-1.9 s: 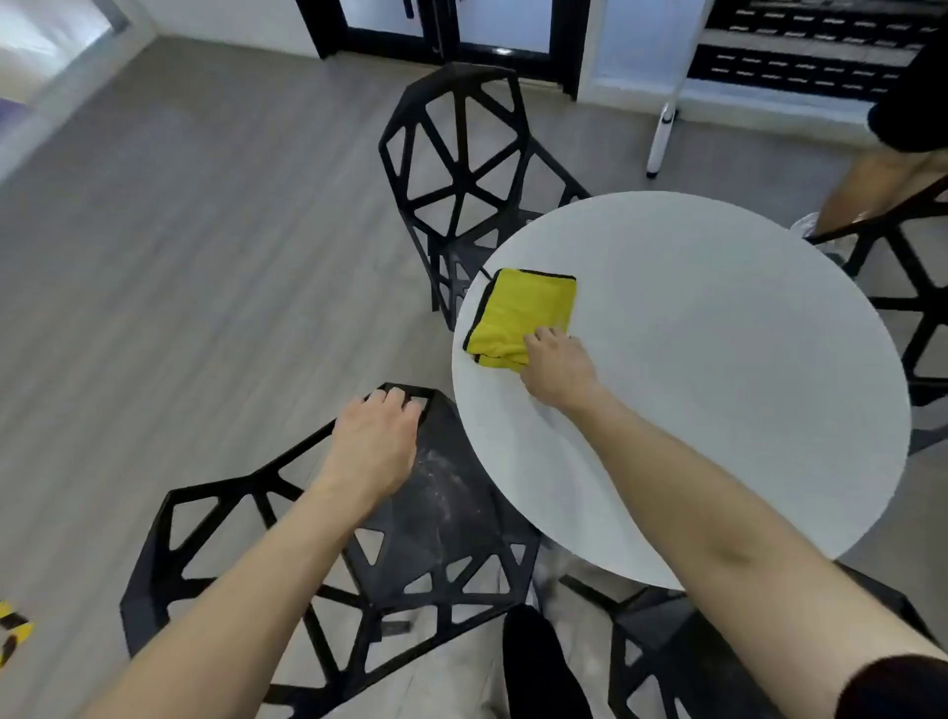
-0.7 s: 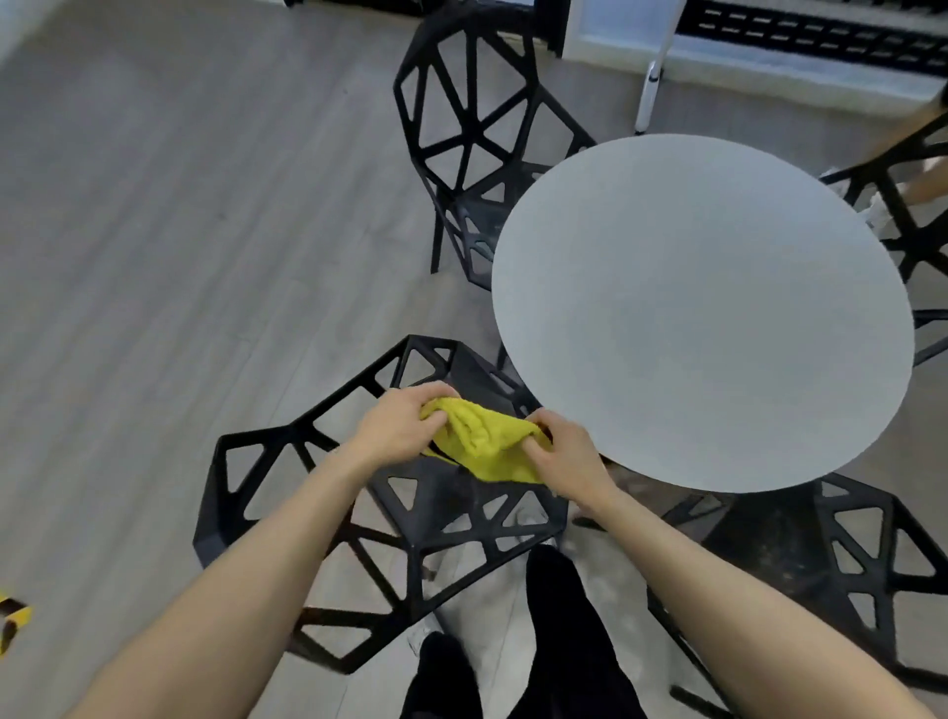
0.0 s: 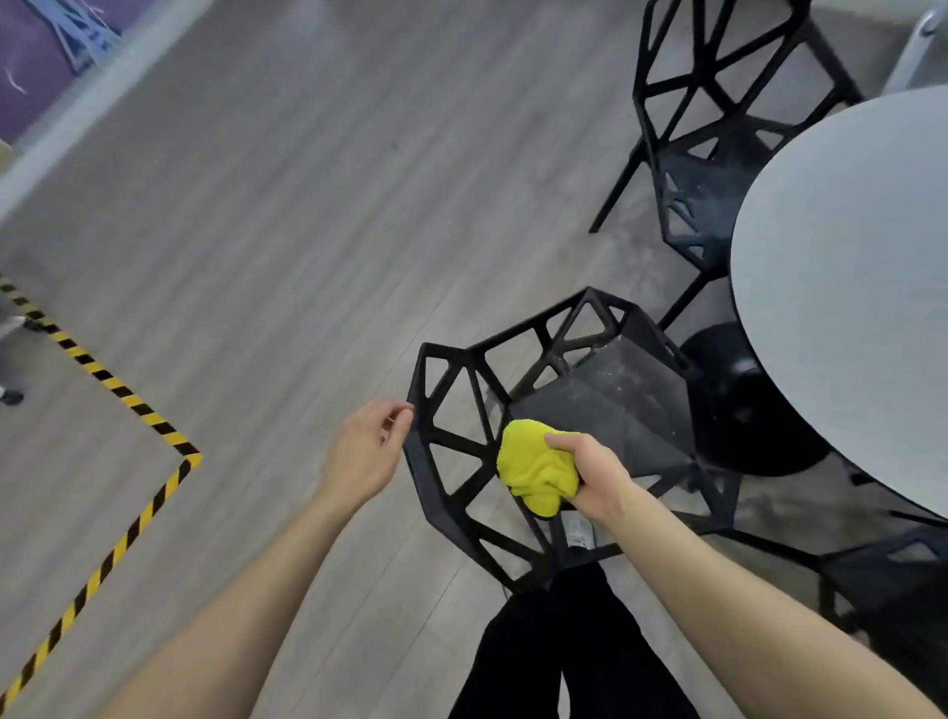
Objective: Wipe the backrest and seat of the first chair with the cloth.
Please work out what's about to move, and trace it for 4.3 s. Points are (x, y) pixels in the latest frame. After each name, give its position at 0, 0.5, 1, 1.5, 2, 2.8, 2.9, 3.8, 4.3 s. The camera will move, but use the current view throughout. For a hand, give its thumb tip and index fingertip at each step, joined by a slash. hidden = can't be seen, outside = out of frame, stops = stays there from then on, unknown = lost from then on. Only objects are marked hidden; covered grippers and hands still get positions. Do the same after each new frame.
yellow cloth: (533, 465) (433, 335) (439, 375) (433, 392) (434, 433) (430, 485) (418, 442) (425, 432) (435, 447)
black lattice chair: (563, 422) (552, 430) (556, 430) (554, 430) (554, 434) (556, 443) (556, 442) (557, 448) (548, 442)
left hand: (410, 411)/(417, 415) (397, 378)/(416, 398) (389, 375)/(405, 405) (391, 373)/(404, 400) (393, 372)/(422, 389) (414, 378)/(433, 391) (417, 378)/(439, 398) (416, 380)/(437, 404) (391, 415)/(407, 414)
right hand: (545, 443)/(539, 445) (429, 356)/(437, 333) (436, 407)/(432, 373) (430, 423)/(427, 382) (443, 458)/(436, 418) (436, 516)/(416, 472) (429, 466)/(414, 421) (431, 459)/(421, 422) (451, 493)/(421, 454)

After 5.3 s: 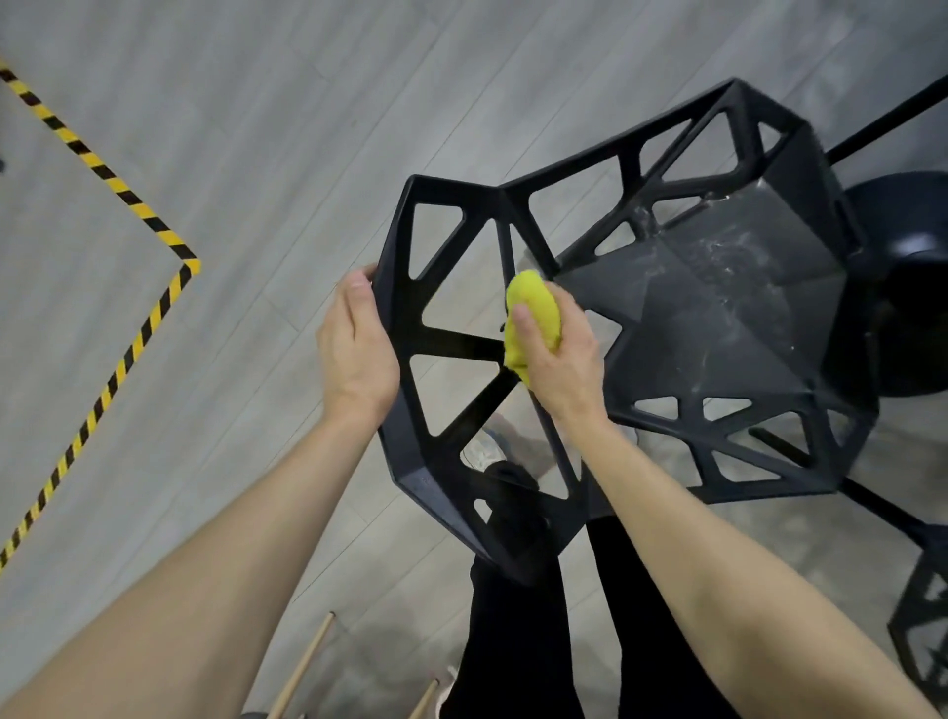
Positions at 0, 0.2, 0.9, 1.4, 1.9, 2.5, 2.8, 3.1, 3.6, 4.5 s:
yellow cloth: (530, 320) (408, 305) (437, 307) (527, 286) (509, 217) (498, 384) (461, 376) (509, 382) (492, 439) (428, 461)
black lattice chair: (610, 319) (609, 323) (613, 322) (618, 320) (608, 315) (612, 328) (612, 327) (608, 329) (597, 349) (608, 362)
left hand: (345, 279)/(383, 269) (342, 280)/(382, 269) (350, 282)/(388, 272) (350, 275)/(391, 273) (348, 273)/(389, 276) (348, 270)/(393, 269) (362, 272)/(395, 287) (379, 268)/(393, 297) (370, 284)/(380, 315) (372, 275)/(393, 303)
right hand: (519, 306)/(537, 281) (401, 341)/(403, 280) (415, 316)/(443, 260) (527, 274)/(536, 248) (502, 211)/(517, 189) (478, 390)/(485, 358) (440, 389)/(452, 348) (495, 378)/(502, 355) (467, 433)/(474, 394) (402, 481)/(406, 437)

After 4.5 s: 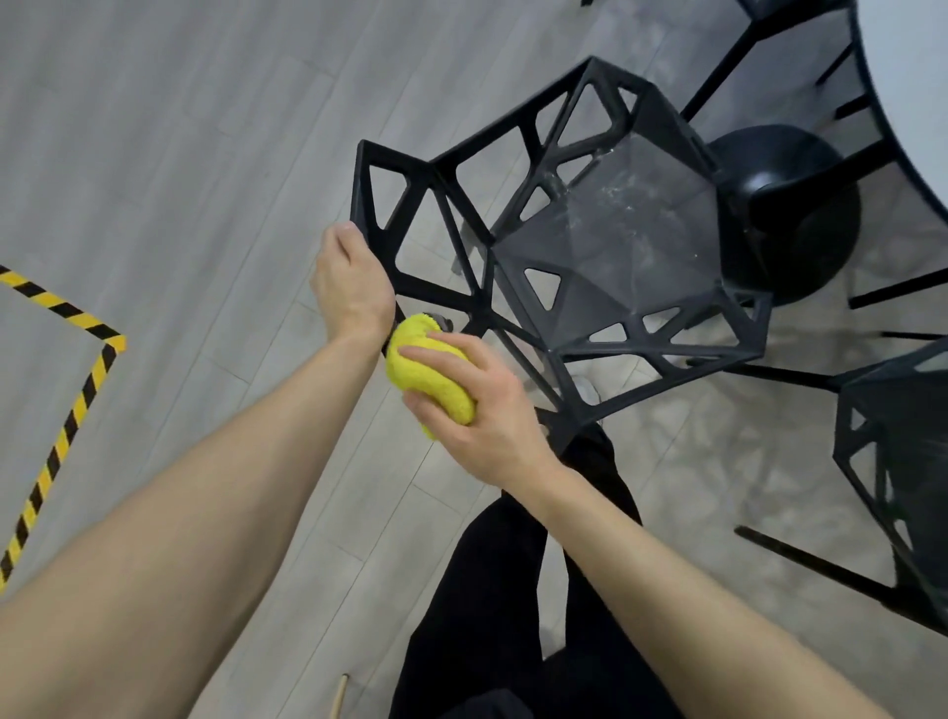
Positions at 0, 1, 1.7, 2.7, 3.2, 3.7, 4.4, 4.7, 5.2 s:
yellow cloth: (428, 371) (567, 426) (500, 306) (529, 433) (557, 462) (575, 415) (493, 372) (486, 349) (515, 280)
black lattice chair: (555, 270) (548, 273) (537, 270) (537, 279) (539, 277) (517, 271) (449, 298) stops
left hand: (337, 237)/(361, 261) (363, 323)/(362, 318) (361, 351)/(395, 360) (357, 351)/(382, 353) (358, 352)/(379, 354) (307, 291)/(340, 311) (340, 279)/(326, 255) (501, 354)/(479, 319) (459, 268)/(468, 283)
right hand: (409, 394)/(403, 355) (552, 433)/(542, 414) (490, 297)/(487, 287) (529, 448)/(508, 424) (555, 460)/(531, 430) (588, 386)/(560, 385) (507, 342)/(496, 343) (480, 314)/(481, 318) (557, 242)/(550, 222)

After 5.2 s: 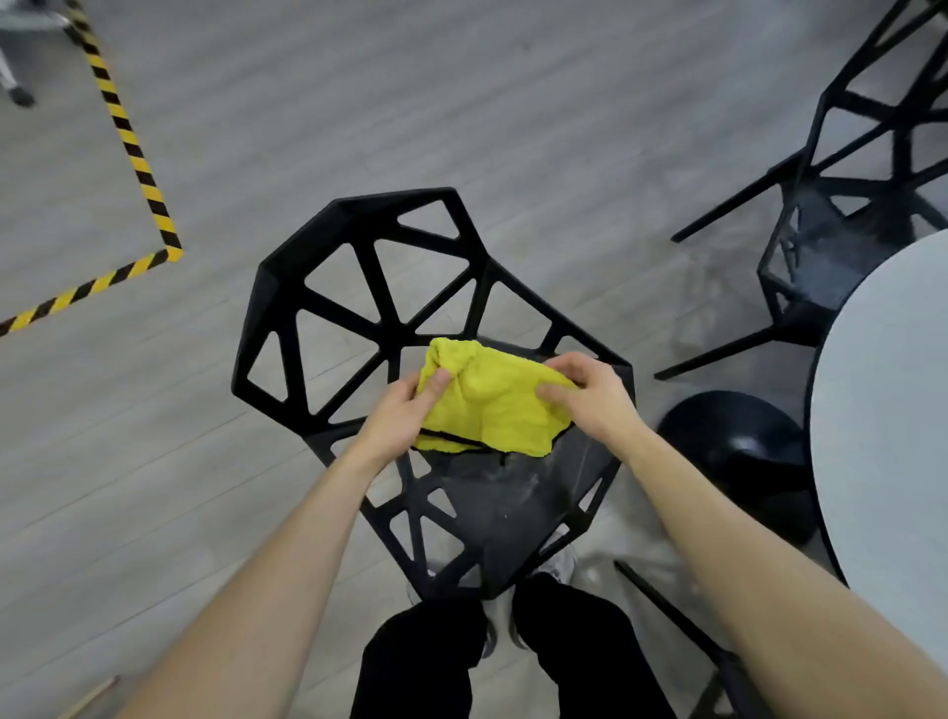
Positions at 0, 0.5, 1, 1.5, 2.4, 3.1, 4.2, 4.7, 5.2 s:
yellow cloth: (492, 397) (511, 289) (513, 287) (507, 276) (502, 260) (567, 346) (588, 381) (583, 343) (578, 283)
black lattice chair: (437, 385) (437, 385) (446, 360) (446, 346) (442, 335) (443, 327) (446, 316) (440, 313) (432, 319)
left hand: (454, 364)/(458, 378) (452, 312)/(426, 297) (455, 257)/(432, 258) (454, 254)/(434, 253) (450, 247)/(432, 265) (450, 246)/(432, 261) (540, 295)/(525, 303) (541, 299)/(522, 305) (523, 317)/(517, 309)
right hand: (539, 389)/(542, 372) (517, 288)/(534, 297) (512, 279)/(517, 278) (499, 255)/(510, 263) (489, 237)/(500, 230) (560, 334)/(572, 336) (580, 367)/(595, 359) (574, 320)/(597, 318) (588, 284)/(590, 265)

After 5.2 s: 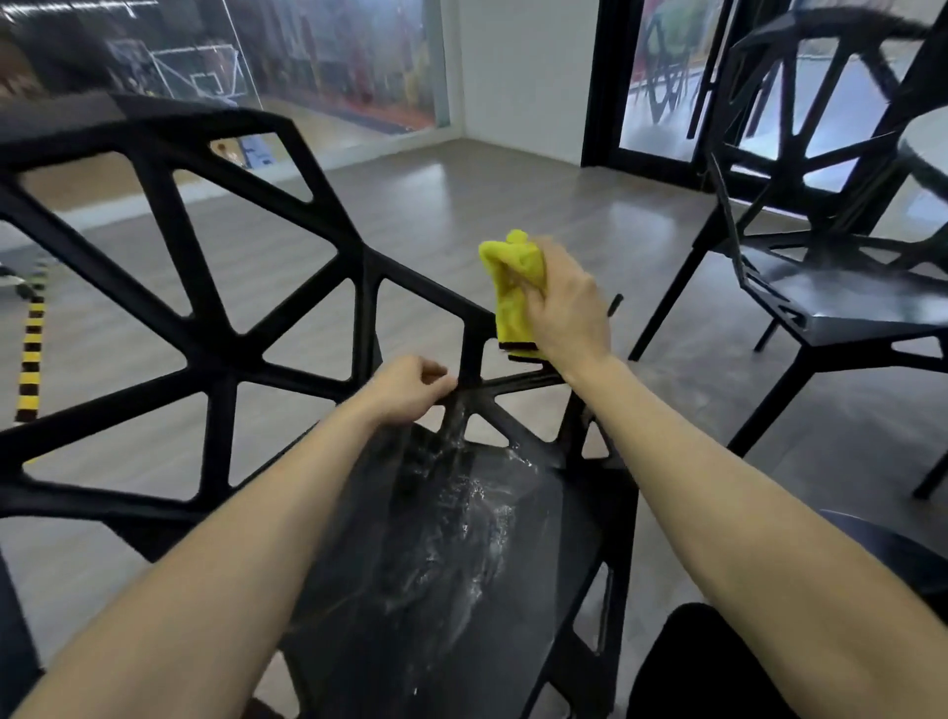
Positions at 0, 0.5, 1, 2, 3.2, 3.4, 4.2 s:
yellow cloth: (514, 292) (427, 348) (354, 394) (301, 391) (238, 478) (241, 356) (224, 528)
black lattice chair: (333, 437) (333, 437) (333, 437) (329, 456) stops
left hand: (454, 379)/(448, 381) (268, 354)/(263, 316) (218, 374)/(148, 360) (194, 405)/(180, 388) (157, 391)/(134, 390) (153, 392)/(137, 391) (140, 402)/(133, 400)
right hand: (528, 287)/(524, 263) (424, 325)/(415, 303) (351, 351)/(354, 355) (304, 362)/(289, 349) (242, 444)/(231, 421) (255, 329)/(249, 305) (257, 527)/(226, 523)

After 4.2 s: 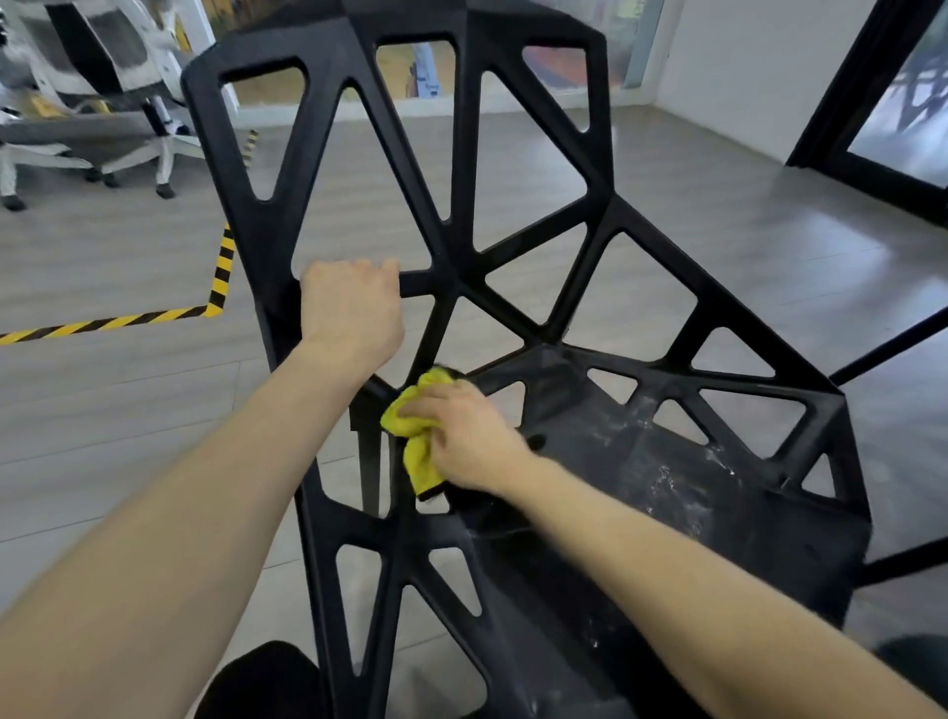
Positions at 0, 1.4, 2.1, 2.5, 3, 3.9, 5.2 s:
yellow cloth: (418, 430) (406, 456) (392, 371) (379, 373) (354, 424) (403, 402) (390, 548)
black lattice chair: (518, 393) (508, 377) (504, 367) (495, 359) stops
left hand: (382, 293)/(378, 289) (341, 305)/(346, 243) (286, 331)/(258, 284) (270, 346)/(271, 308) (244, 322)/(276, 300) (209, 381)/(282, 361) (265, 378)/(311, 390)
right hand: (448, 440)/(416, 426) (413, 453)/(405, 406) (391, 392)/(405, 379) (385, 379)/(392, 384) (349, 439)/(354, 384) (430, 406)/(390, 386) (369, 569)/(377, 502)

